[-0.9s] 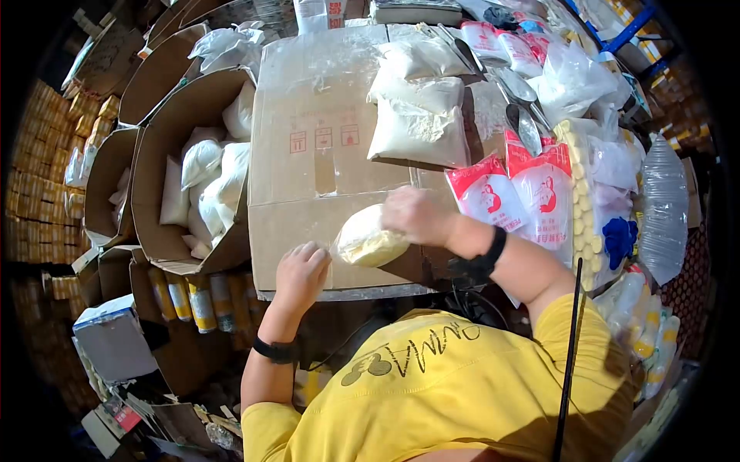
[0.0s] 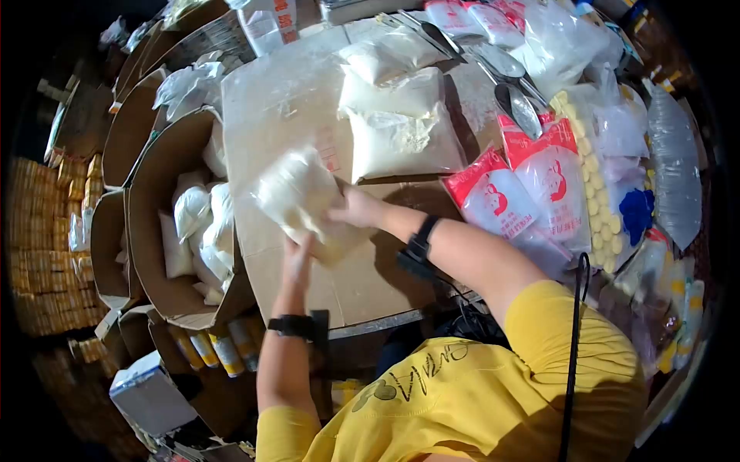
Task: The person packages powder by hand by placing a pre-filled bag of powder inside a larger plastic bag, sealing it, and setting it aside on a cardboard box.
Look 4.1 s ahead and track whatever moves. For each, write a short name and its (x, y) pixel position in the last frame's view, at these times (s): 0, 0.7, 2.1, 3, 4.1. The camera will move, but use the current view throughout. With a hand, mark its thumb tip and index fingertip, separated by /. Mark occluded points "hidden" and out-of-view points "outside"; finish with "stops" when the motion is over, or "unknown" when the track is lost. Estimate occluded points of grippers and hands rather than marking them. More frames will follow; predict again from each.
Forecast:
sealed clear bag of pale powder: (296, 194) (281, 141) stops
left hand: (307, 231)/(292, 217) (328, 279)/(321, 259) (507, 293)/(517, 275) (508, 275)/(520, 251) (511, 279)/(525, 260)
right hand: (325, 217)/(321, 175) (564, 248)/(571, 246) (559, 274)/(560, 275) (565, 252)/(565, 248) (561, 247)/(555, 244)

